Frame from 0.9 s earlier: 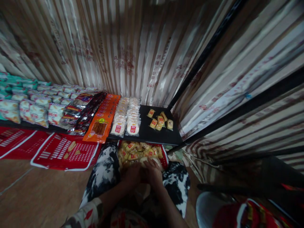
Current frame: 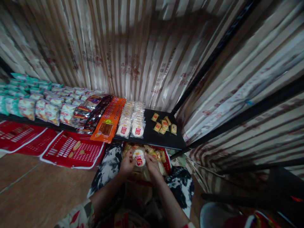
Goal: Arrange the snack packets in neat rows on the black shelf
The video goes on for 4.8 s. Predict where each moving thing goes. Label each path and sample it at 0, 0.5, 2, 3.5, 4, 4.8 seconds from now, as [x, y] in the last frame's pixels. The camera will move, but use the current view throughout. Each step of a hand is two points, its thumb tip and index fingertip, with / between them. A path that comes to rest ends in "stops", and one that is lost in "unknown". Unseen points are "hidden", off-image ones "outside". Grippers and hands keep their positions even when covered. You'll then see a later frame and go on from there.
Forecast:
white round rice cracker packet with red label: [139, 158] [127, 141] [124, 129] stops
white round rice cracker packet with red label: hidden hidden [155, 168] [140, 147] [138, 135] [138, 132]
left hand: [135, 159]/[133, 149] [123, 139]/[122, 131] [128, 143]/[129, 135] [136, 150]/[136, 145] [133, 145]/[137, 136] [132, 151]/[136, 147]
right hand: [145, 154]/[141, 156] [132, 139]/[132, 140] [156, 172]/[155, 165] [145, 147]/[145, 146] [143, 135]/[143, 135] [145, 143]/[145, 142]

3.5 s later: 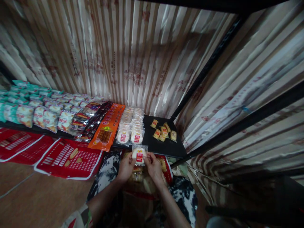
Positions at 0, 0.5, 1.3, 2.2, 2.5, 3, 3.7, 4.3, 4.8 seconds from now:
white round rice cracker packet with red label: [139, 156] [137, 142] [137, 139] stops
white round rice cracker packet with red label: hidden hidden hidden [140, 180] [146, 173] [136, 161] [123, 140] [124, 138] [123, 138]
left hand: [134, 159]/[135, 153] [132, 153]/[136, 143] [131, 160]/[134, 156] [135, 192]/[139, 185] [136, 183]/[137, 171] [132, 163]/[131, 158] [124, 144]/[123, 136] [125, 141]/[124, 134] [128, 157]/[131, 150]
right hand: [144, 156]/[144, 154] [142, 142]/[142, 142] [145, 151]/[144, 150] [149, 188]/[143, 178] [152, 174]/[149, 168] [140, 163]/[140, 160] [132, 143]/[132, 136] [137, 143]/[138, 137] [153, 167]/[152, 163]

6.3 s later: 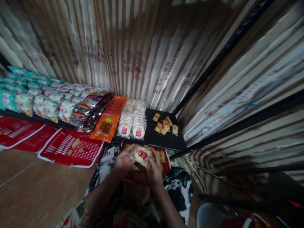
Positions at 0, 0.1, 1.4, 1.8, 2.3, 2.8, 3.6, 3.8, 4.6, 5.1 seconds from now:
white round rice cracker packet with red label: [142, 155] [140, 154] [135, 140] [134, 141] [138, 147] [140, 142] [137, 132] stops
left hand: [130, 152]/[135, 145] [131, 150]/[133, 144] [134, 137]/[128, 126] [132, 139]/[130, 128] [128, 154]/[130, 144] [129, 155]/[130, 144] [135, 135]/[127, 125] [137, 134]/[131, 125] [136, 134]/[134, 125] [136, 134]/[134, 125]
right hand: [148, 163]/[144, 162] [147, 163]/[142, 162] [141, 136]/[144, 134] [140, 142]/[143, 136] [145, 149]/[144, 145] [146, 145]/[147, 141] [143, 134]/[143, 133] [143, 133]/[143, 133] [144, 122]/[146, 120] [144, 123]/[146, 120]

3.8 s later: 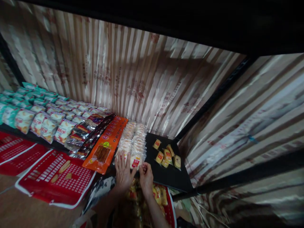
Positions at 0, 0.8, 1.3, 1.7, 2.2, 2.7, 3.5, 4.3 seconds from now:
left hand: [134, 166]/[129, 153] [134, 164]/[132, 154] [134, 165]/[132, 154] [132, 165]/[130, 155] [132, 199]/[135, 195] [124, 209]/[127, 206] outside/[119, 226] unknown
right hand: [141, 166]/[141, 165] [143, 151]/[145, 148] [143, 152]/[145, 148] [144, 155]/[148, 150] [159, 200]/[160, 192] [156, 205]/[154, 197] outside outside

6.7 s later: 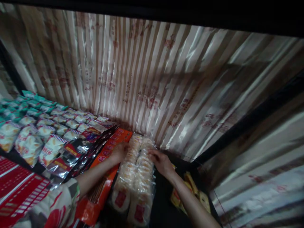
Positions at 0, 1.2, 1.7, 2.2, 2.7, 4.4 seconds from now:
left hand: [127, 149]/[129, 148] [133, 137]/[134, 136] [132, 135]/[133, 134] [133, 136]/[132, 138] [133, 137]/[133, 137] [129, 145]/[128, 146]
right hand: [150, 155]/[147, 153] [141, 135]/[139, 135] [139, 136]/[139, 139] [141, 137]/[139, 138] [141, 137]/[139, 137] [137, 141]/[139, 141]

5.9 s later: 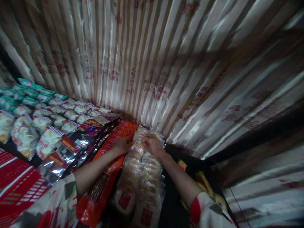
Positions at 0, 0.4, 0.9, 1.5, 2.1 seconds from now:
left hand: [132, 143]/[130, 145] [132, 146]/[133, 146] [130, 144]/[128, 145] [129, 148]/[130, 149] [129, 157]/[129, 156]
right hand: [143, 143]/[143, 145] [142, 145]/[141, 145] [141, 148]/[141, 151] [140, 152]/[140, 153] [141, 152]/[141, 153]

